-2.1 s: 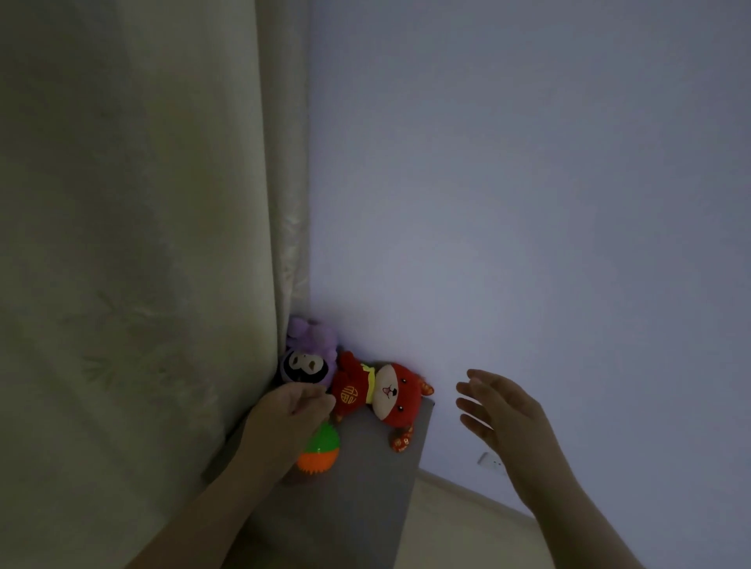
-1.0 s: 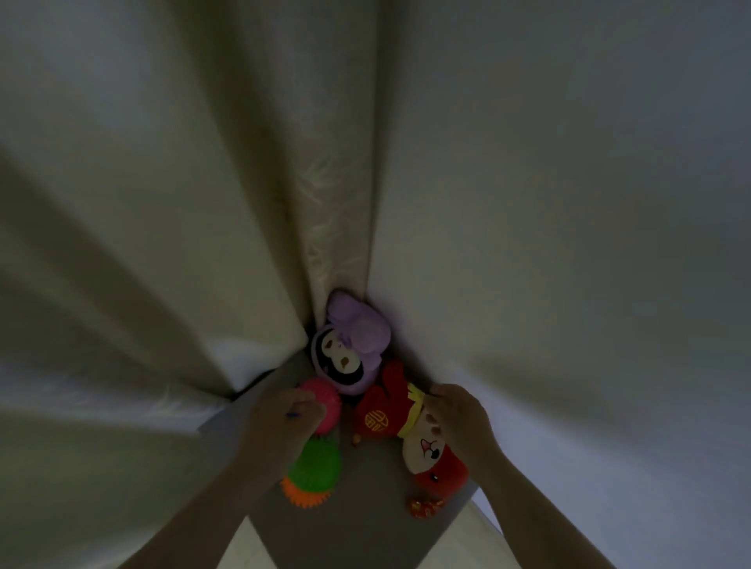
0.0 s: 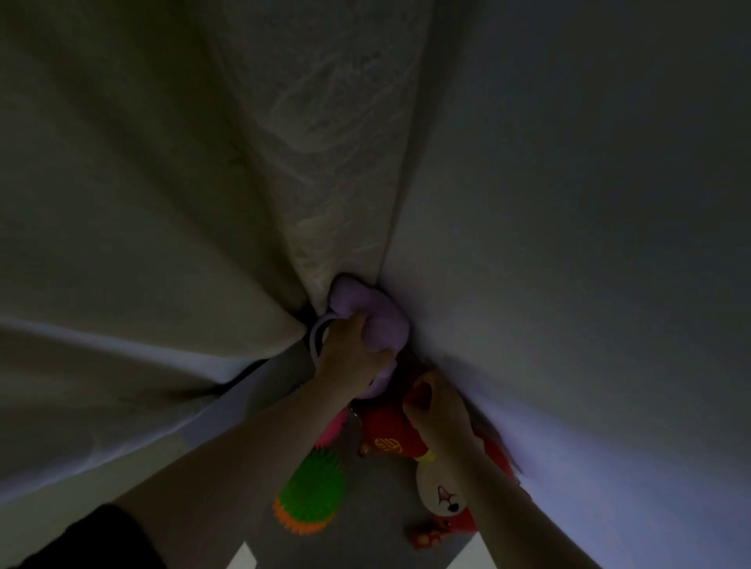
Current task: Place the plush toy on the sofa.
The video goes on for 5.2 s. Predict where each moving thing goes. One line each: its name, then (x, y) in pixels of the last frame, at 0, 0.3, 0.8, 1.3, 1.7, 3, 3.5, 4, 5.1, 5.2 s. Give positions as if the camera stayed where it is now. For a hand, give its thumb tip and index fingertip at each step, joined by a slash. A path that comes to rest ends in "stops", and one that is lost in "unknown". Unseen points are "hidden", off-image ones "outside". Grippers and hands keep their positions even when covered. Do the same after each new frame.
purple plush toy: (365, 332) (369, 336) (365, 373) (242, 523) outside hidden hidden hidden hidden hidden
red plush toy with yellow collar: (427, 452) (439, 456) (464, 468) (434, 496) outside hidden hidden hidden hidden hidden
left hand: (398, 348)/(371, 327) (390, 343)/(372, 332) (382, 429)/(359, 396) outside unknown
right hand: (408, 398)/(414, 388) (429, 416)/(428, 405) (489, 482)/(486, 467) (448, 522)/(459, 513) outside unknown

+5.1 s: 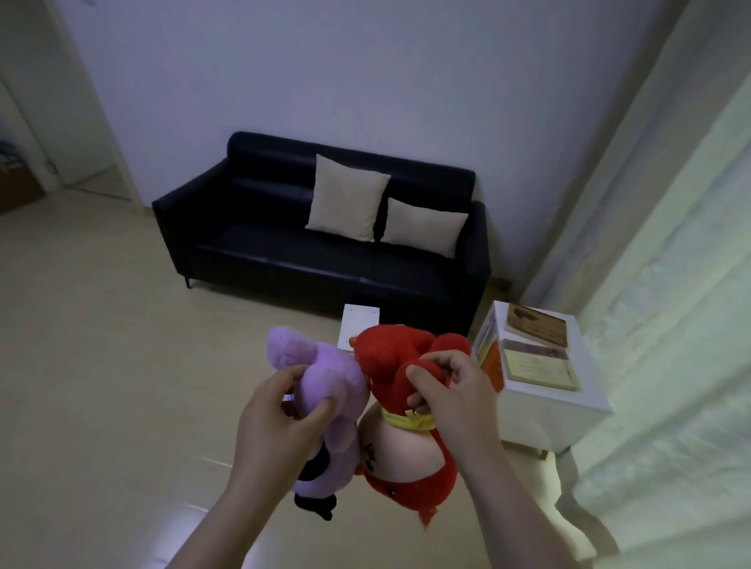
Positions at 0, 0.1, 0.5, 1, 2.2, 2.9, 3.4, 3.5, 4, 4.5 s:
purple plush toy: (325, 414) (300, 370) (278, 277) (257, 207) (226, 139) (221, 133) (223, 143) (226, 148) (237, 171) (246, 189)
red plush toy with yellow collar: (406, 417) (373, 376) (331, 280) (299, 203) (260, 142) (251, 140) (248, 150) (252, 152) (263, 167) (265, 184)
left hand: (345, 399)/(324, 370) (313, 362)/(303, 338) (283, 271)/(278, 250) (257, 202)/(253, 188) (225, 137)/(225, 131) (223, 130)/(222, 126) (221, 130)/(222, 138) unknown
right hand: (409, 366)/(418, 361) (381, 332)/(388, 329) (336, 249)/(341, 246) (302, 183)/(305, 181) (267, 131)/(268, 130) (258, 133)/(260, 133) (256, 144)/(259, 144) (259, 147)/(261, 147) (268, 165)/(268, 165) (269, 183)/(270, 182)

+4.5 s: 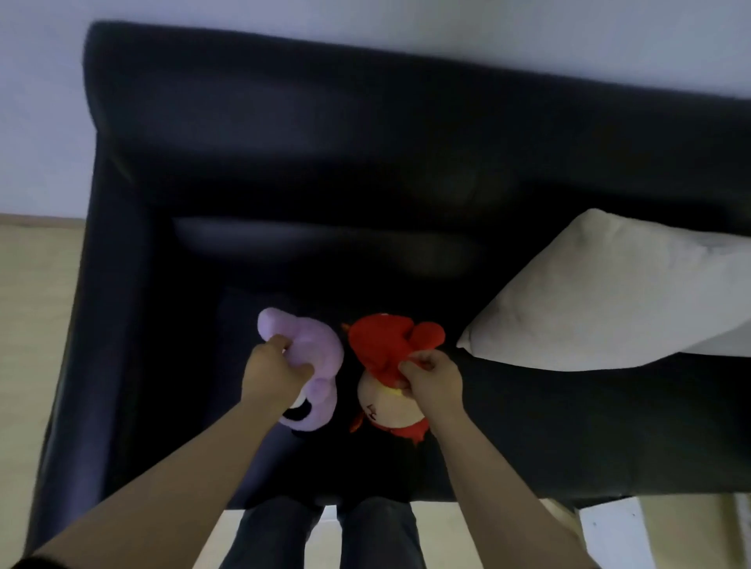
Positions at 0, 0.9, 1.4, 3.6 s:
purple plush toy: (307, 370) (326, 337) (330, 333) (301, 300)
red plush toy with yellow collar: (391, 375) (411, 342) (410, 343) (390, 285)
left hand: (307, 356)/(293, 347) (317, 381)/(295, 378) (316, 367)/(305, 376) (307, 274)/(309, 261)
right hand: (402, 363)/(403, 359) (411, 368)/(422, 389) (429, 387)/(433, 395) (381, 286)/(365, 238)

